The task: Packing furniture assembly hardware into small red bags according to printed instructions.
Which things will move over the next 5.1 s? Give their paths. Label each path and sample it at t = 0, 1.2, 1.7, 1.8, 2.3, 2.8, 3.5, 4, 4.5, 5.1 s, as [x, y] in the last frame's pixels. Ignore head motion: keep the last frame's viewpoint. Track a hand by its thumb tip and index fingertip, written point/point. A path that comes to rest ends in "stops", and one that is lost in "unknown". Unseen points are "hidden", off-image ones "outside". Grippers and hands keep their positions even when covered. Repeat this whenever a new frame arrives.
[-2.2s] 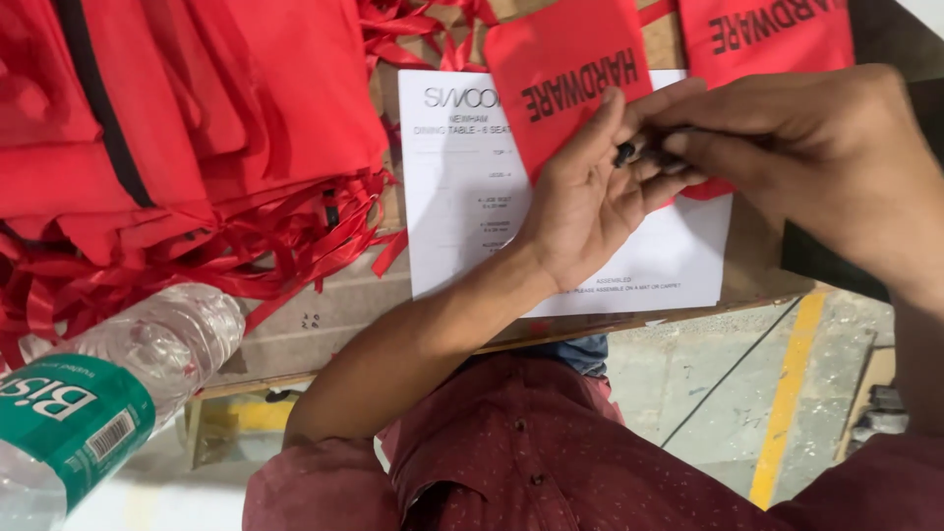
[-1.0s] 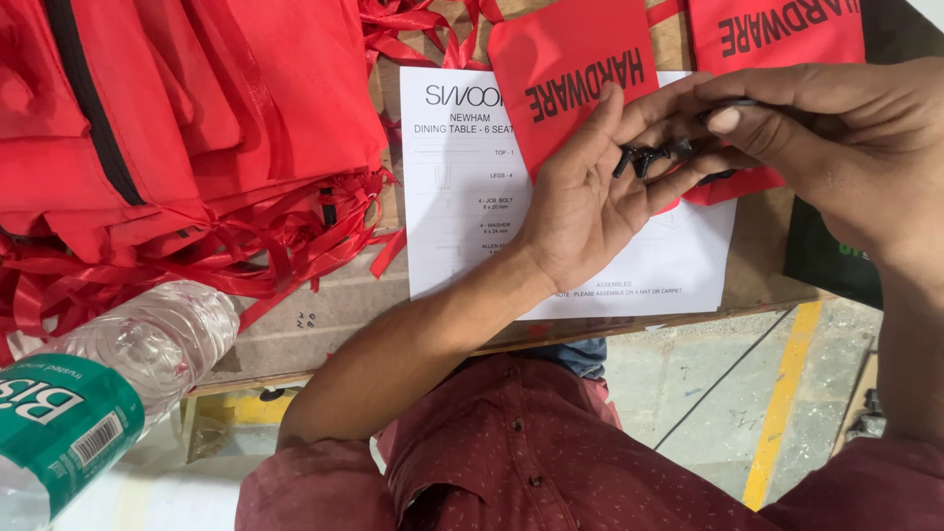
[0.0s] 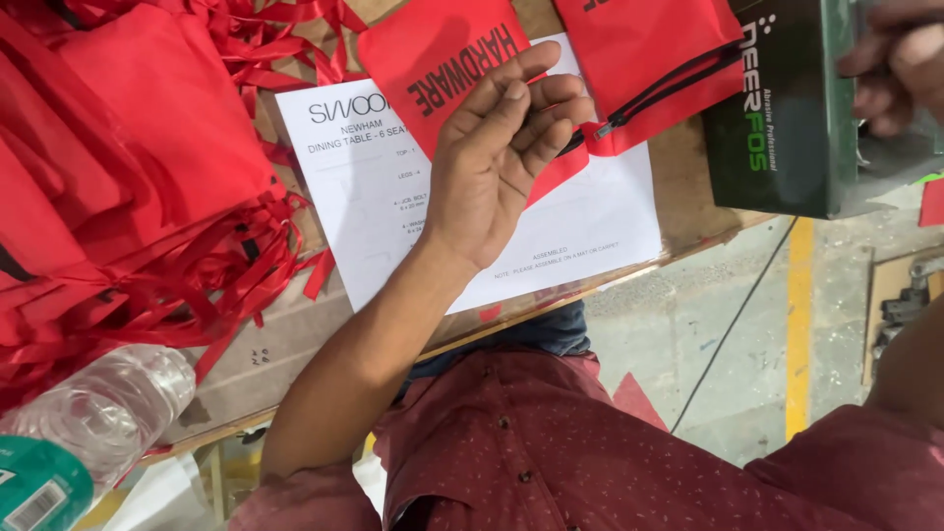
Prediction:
red HARDWARE zip bag: [465, 81] [465, 81] [465, 81] [465, 81] [465, 81] [465, 81] [487, 71] [504, 59] [508, 62] [448, 101]
handful of black bolts: hidden [528, 115] [513, 119] [519, 115] [586, 127] [571, 142] [552, 160] [528, 92] hidden hidden
left hand: [518, 88]/[550, 51] [513, 89]/[546, 57] [498, 85]/[549, 54] [500, 77]/[556, 48] [514, 55]/[634, 22] [543, 148]/[552, 45] [510, 164]/[518, 110] [468, 81]/[461, 49] [454, 98]/[444, 60] [420, 134]/[413, 96]
right hand: [890, 55]/[873, 89] outside [921, 116]/[915, 120] [932, 126]/[914, 129] [788, 139]/[750, 102] [632, 94]/[584, 68] [631, 119]/[557, 142] [676, 53]/[571, 98] [651, 70]/[525, 81] [619, 190]/[607, 187]

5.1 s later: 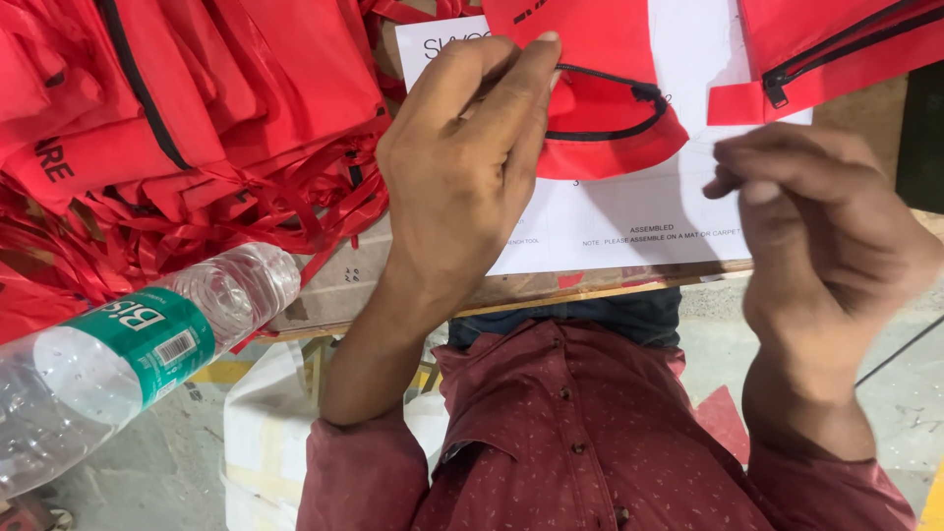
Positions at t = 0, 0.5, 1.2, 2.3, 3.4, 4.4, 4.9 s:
red HARDWARE zip bag: [583, 52] [610, 22] [580, 55] [572, 37] stops
left hand: [545, 83]/[547, 39] [620, 129]/[621, 93] [652, 149]/[666, 113] [775, 150]/[823, 118] [761, 153]/[800, 126] [744, 158]/[778, 135] [752, 158]/[779, 133]
right hand: [756, 178]/[742, 172] outside outside outside outside outside outside

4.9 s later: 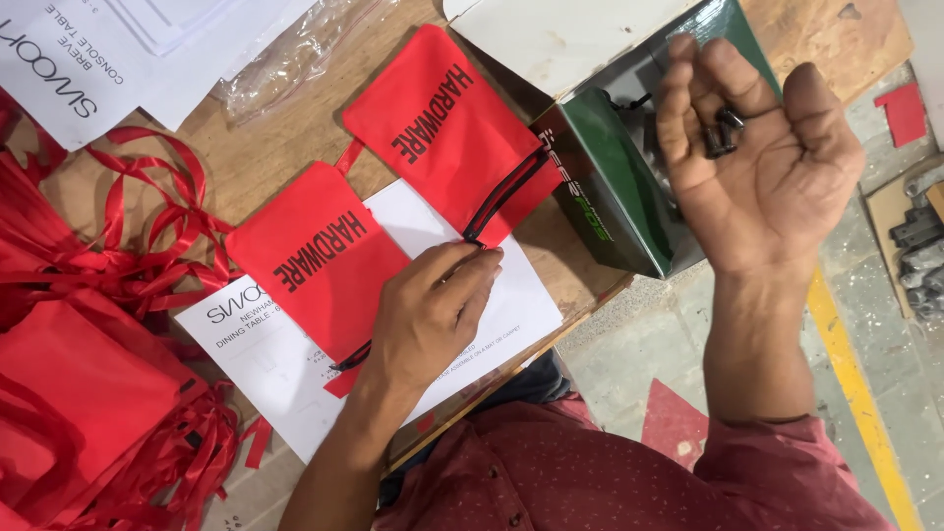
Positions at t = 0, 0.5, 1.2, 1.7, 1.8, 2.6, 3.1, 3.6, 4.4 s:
red HARDWARE zip bag: [450, 133] [450, 133] [450, 133] [460, 146] [469, 149] [487, 167] [458, 179] [446, 174] [426, 205]
handful of black bolts: [721, 133] hidden hidden [555, 262] [559, 264] [542, 256] [510, 243] [467, 189] hidden
left hand: [492, 272]/[494, 252] [499, 278]/[503, 257] [497, 278]/[498, 261] [474, 245]/[471, 221] [474, 247]/[469, 219] [446, 196]/[432, 173] [406, 179]/[401, 189] [426, 184]/[419, 176] [406, 179]/[399, 174]
right hand: [812, 68]/[727, 59] [676, 112]/[675, 108] [741, 77]/[747, 122] [652, 187]/[539, 206] [657, 188]/[532, 198] [648, 202]/[513, 206] [614, 189]/[499, 198] [545, 136]/[508, 148] [532, 172]/[440, 162]

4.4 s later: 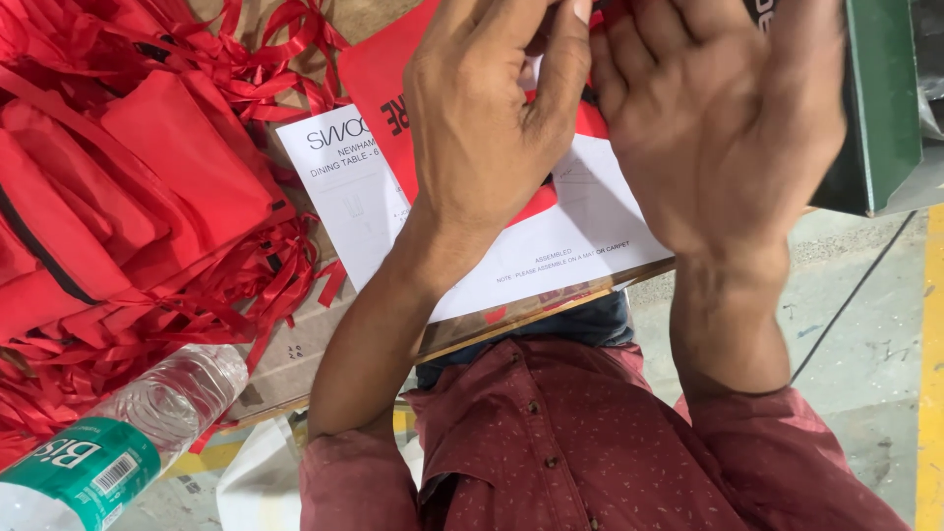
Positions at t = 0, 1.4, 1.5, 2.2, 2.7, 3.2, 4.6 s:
red HARDWARE zip bag: [594, 52] [577, 56] [584, 54] [552, 57] stops
green Deerfos box of bolts: [878, 96] [878, 96] [878, 96] [878, 96] outside [943, 54] [895, 67]
left hand: [583, 2]/outside [551, 181]/[577, 134] [546, 194]/[575, 150] [814, 65]/outside outside [825, 122]/[913, 109] [856, 232]/[887, 213]
right hand: [798, 37]/outside [764, 198]/[770, 159] [831, 211]/[895, 168] [777, 194]/[906, 129] [759, 211]/outside outside outside

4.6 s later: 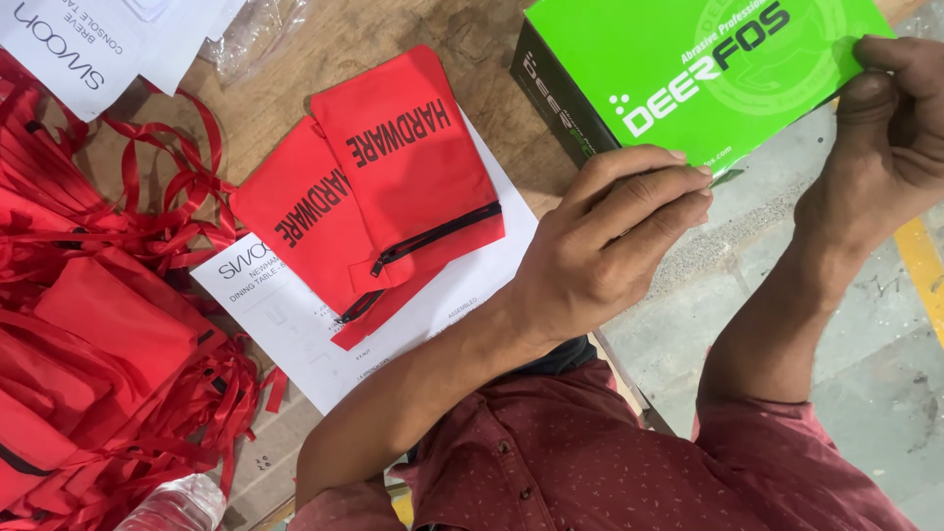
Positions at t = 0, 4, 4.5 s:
green Deerfos box of bolts: [693, 81] outside outside
green Deerfos box of washers: hidden outside [762, 49]
left hand: [700, 220]/[710, 200] [509, 274]/[512, 257] [526, 256]/[529, 242]
right hand: [864, 69]/[863, 62] outside [690, 198]/[672, 142]

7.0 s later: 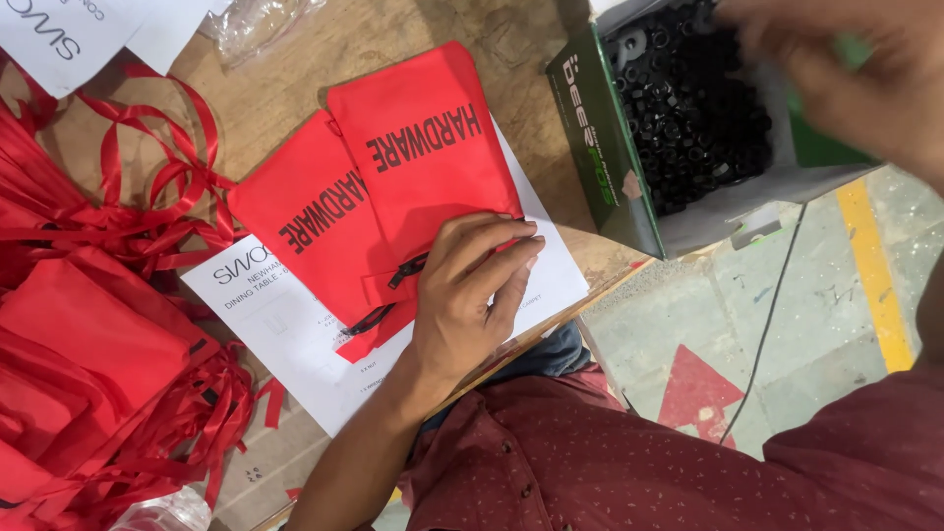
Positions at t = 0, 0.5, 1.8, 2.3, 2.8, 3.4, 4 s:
handful of black washers: hidden hidden [514, 222] [510, 220] [523, 212] [517, 201] [518, 206]
left hand: [530, 257]/[534, 239] [538, 263]/[544, 241] [439, 188]/[529, 154] [444, 183]/[525, 156] [450, 171]/[543, 144] stops
right hand: [784, 49]/[740, 36] [672, 165]/[646, 89] unknown

